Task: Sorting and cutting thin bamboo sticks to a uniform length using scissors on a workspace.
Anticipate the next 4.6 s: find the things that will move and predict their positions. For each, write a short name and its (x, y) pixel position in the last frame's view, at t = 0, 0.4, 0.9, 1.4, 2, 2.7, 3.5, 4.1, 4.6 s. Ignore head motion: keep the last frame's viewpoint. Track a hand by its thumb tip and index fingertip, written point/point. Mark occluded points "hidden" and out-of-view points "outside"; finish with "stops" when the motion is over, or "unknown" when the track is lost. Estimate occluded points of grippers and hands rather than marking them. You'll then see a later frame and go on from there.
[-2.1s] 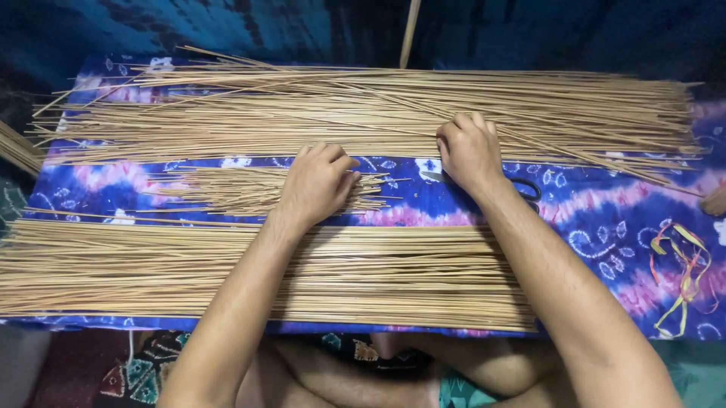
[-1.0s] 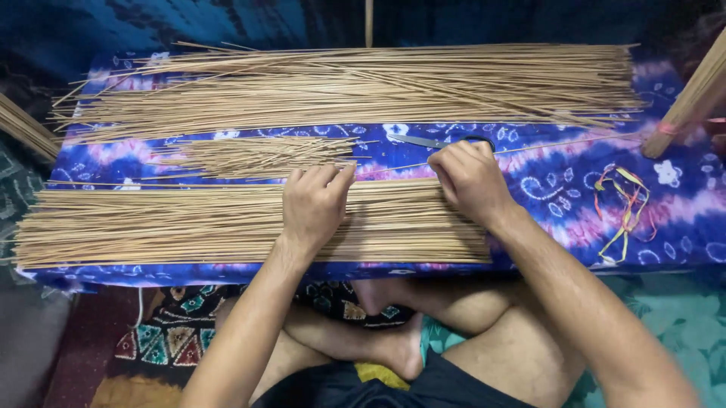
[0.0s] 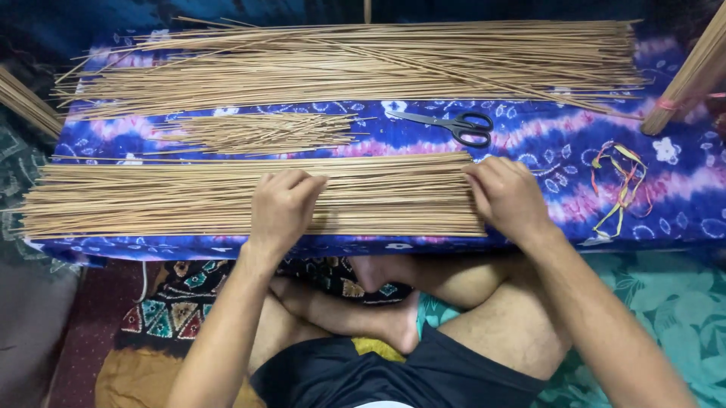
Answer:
pair of long thin bamboo sticks: (240, 187) (234, 192) (242, 192) (245, 192) (251, 196) (258, 229) (261, 243) (248, 244) (243, 242)
left hand: (319, 183)/(324, 184) (370, 186)/(377, 188) (371, 189)/(372, 187) (371, 201)/(375, 192) (363, 193)/(375, 188) (381, 203)/(389, 207) (384, 208)/(393, 210) (375, 215)/(381, 219) (380, 221)/(384, 225)
right hand: (469, 178)/(467, 172) (432, 189)/(431, 188) (465, 185)/(463, 182) (468, 190)/(465, 187) (484, 184)/(483, 178) (487, 186)/(497, 167) (490, 184)/(502, 163) (490, 190)/(510, 159) (411, 219)/(409, 220)

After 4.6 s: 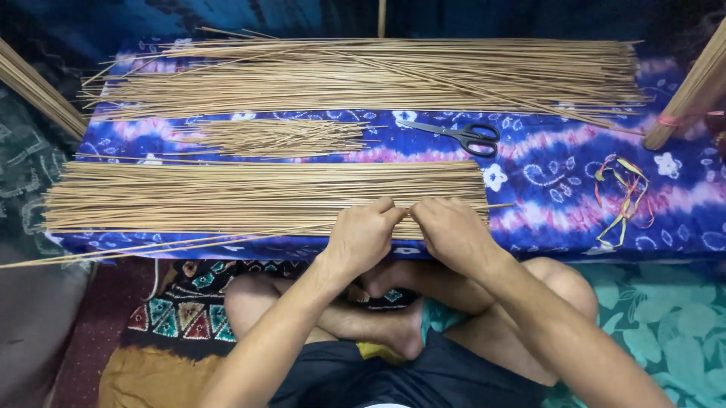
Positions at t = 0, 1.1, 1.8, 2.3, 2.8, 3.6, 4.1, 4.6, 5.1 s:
pair of long thin bamboo sticks: (259, 236) (333, 210) (513, 174) (553, 188) (574, 208) (518, 261) (486, 282) (459, 272) (467, 278)
left hand: (391, 221)/(395, 225) (370, 208)/(368, 209) (391, 181)/(391, 183) (389, 179)/(390, 180) (377, 184)/(378, 186) (369, 191)/(353, 170) (374, 174)/(375, 165) (372, 176)/(372, 169) (379, 176)/(379, 171)
right hand: (421, 220)/(419, 221) (452, 211)/(447, 208) (438, 183)/(432, 183) (475, 188)/(471, 185) (465, 196)/(463, 196) (454, 213)/(438, 214) (434, 225)/(420, 224) (486, 146)/(487, 131) (495, 150)/(494, 137)

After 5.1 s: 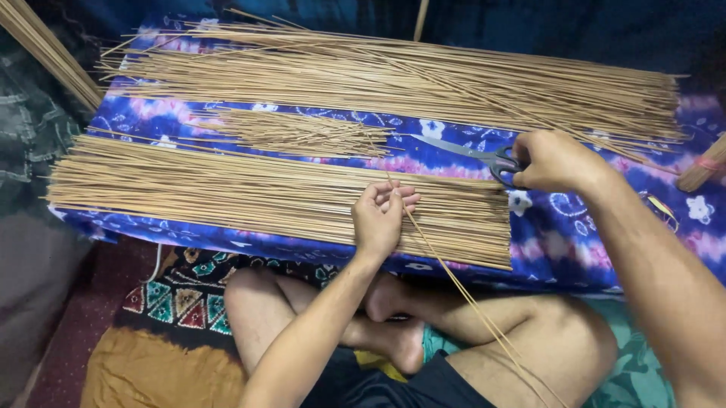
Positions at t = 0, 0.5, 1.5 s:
black-handled scissors: (482, 158) (450, 193) (443, 186)
pair of long thin bamboo sticks: (481, 313) (478, 321) (468, 322)
right hand: (524, 181)/(524, 167) (447, 221)/(487, 207) (451, 211)/(479, 191)

